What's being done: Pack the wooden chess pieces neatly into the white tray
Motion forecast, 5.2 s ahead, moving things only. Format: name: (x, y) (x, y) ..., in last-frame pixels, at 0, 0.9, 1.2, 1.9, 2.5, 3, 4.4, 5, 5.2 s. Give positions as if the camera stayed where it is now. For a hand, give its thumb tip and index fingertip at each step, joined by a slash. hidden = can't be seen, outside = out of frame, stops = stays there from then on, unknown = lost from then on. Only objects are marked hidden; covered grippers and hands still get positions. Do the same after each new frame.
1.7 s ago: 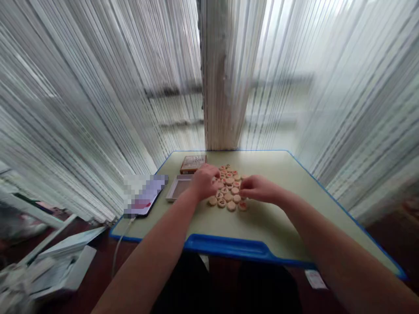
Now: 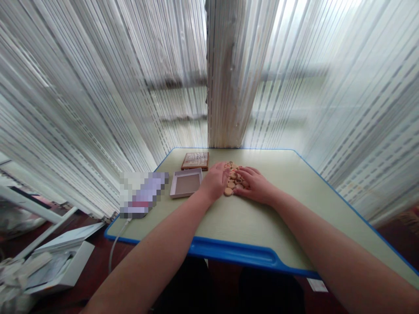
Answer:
white shallow tray: (186, 184) (186, 184) (182, 185) (178, 185) (181, 184) (183, 183) (184, 182) (190, 171) (208, 158)
left hand: (228, 167)/(229, 164) (219, 169)/(212, 168) (213, 174)/(206, 171) (201, 175)/(203, 171) (206, 178)/(206, 172) (211, 182)/(209, 173) (212, 179)/(210, 171) (209, 168)/(210, 157) (224, 174)/(231, 159)
right hand: (233, 191)/(234, 171) (240, 191)/(233, 186) (237, 197)/(230, 192) (231, 200)/(232, 196) (229, 191)/(230, 193) (234, 189)/(234, 189) (230, 201)/(228, 199) (246, 177)/(242, 179) (249, 169)/(245, 173)

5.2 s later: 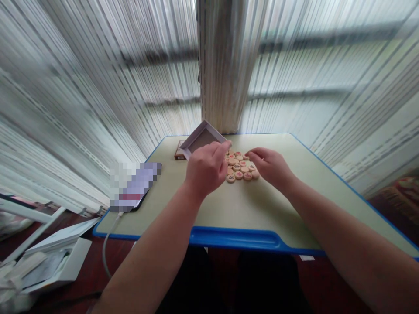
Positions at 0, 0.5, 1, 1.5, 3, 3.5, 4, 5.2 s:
white shallow tray: (204, 142) (239, 170) (250, 201) (243, 207) (238, 204) stops
round wooden chess piece, red character: hidden hidden hidden hidden (233, 191) (225, 184) (221, 184) (221, 184)
left hand: (223, 159)/(230, 142) (250, 194)/(260, 183) (204, 145)/(212, 156) (217, 152)/(214, 165) (220, 181)/(214, 182) stops
right hand: (249, 153)/(244, 158) (247, 154)/(244, 150) (251, 175)/(244, 175) (248, 185)/(243, 188) (231, 191)/(227, 189) (223, 190)/(219, 187) (222, 188)/(223, 188) (235, 171)/(230, 173)

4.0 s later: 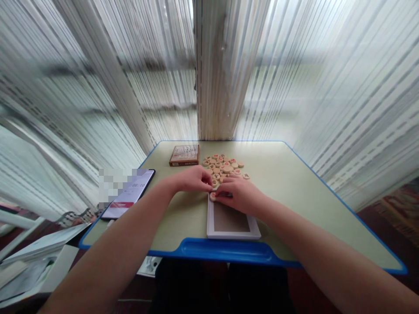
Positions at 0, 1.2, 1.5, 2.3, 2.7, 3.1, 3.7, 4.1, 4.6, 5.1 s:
round wooden chess piece: hidden hidden hidden (241, 184) (238, 181) (240, 179) (250, 183) (250, 183) (248, 183) (251, 186)
right hand: (216, 197)/(216, 197) (229, 179)/(224, 180) (228, 181)/(226, 178) (237, 173)/(238, 173) (236, 180)/(238, 179) (239, 172)/(238, 174) (250, 179)/(252, 176) (248, 181)/(252, 182) (248, 182)/(250, 182) (253, 178)/(250, 177)

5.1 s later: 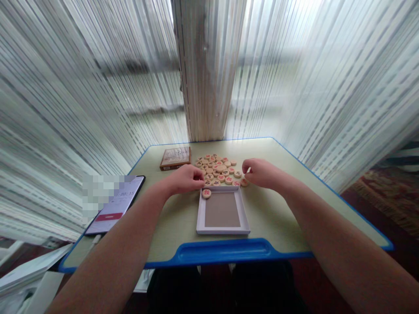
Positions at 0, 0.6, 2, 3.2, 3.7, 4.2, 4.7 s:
left hand: (204, 185)/(201, 187) (191, 185)/(197, 184) (196, 179)/(191, 183) (193, 172)/(195, 171) (197, 169)/(200, 169) (194, 173)/(207, 173) (200, 172)/(206, 170)
right hand: (246, 175)/(243, 175) (227, 171)/(227, 171) (230, 167)/(227, 170) (236, 167)/(229, 169) (235, 167)/(229, 170) (234, 168)/(227, 171) (229, 167)/(223, 166)

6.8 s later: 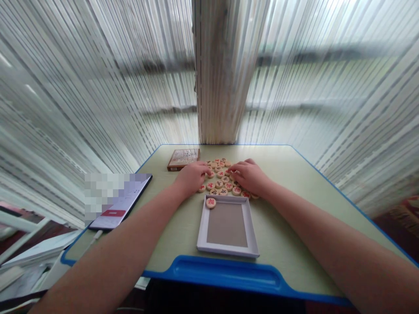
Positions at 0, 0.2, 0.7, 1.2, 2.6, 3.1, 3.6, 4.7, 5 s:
left hand: (203, 173)/(211, 177) (204, 173)/(211, 177) (206, 174)/(211, 178) (210, 165)/(211, 174) (214, 168)/(213, 174) (213, 168)/(213, 174) (216, 171)/(217, 170) (213, 167)/(204, 179) (210, 167)/(202, 179)
right hand: (231, 172)/(228, 170) (231, 174)/(227, 170) (233, 174)/(231, 171) (234, 175)/(232, 173) (241, 172)/(235, 171) (245, 167)/(240, 162) (246, 172)/(241, 168) (244, 172)/(244, 170) (245, 167)/(245, 165)

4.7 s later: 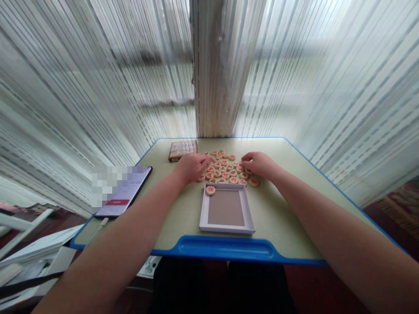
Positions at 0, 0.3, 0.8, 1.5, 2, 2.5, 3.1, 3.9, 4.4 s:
round wooden chess piece, red character: (243, 163) (244, 158) (213, 181) (210, 188) stops
round wooden chess piece, red character: hidden hidden hidden hidden hidden hidden (237, 177) (219, 202) (216, 200)
left hand: (212, 157)/(204, 169) (210, 158)/(202, 170) (211, 163)/(201, 174) (212, 164)/(202, 174) (212, 164)/(203, 173) (208, 174)/(208, 179) (203, 178)/(214, 183) (204, 178)/(210, 184) (200, 181)/(199, 187)
right hand: (242, 163)/(241, 161) (243, 158)/(243, 156) (215, 184)/(214, 184) (212, 190)/(210, 191) (211, 190)/(210, 191) (233, 152)/(232, 164) (235, 178)/(237, 177) (219, 203)/(224, 199) (221, 200)/(223, 199)

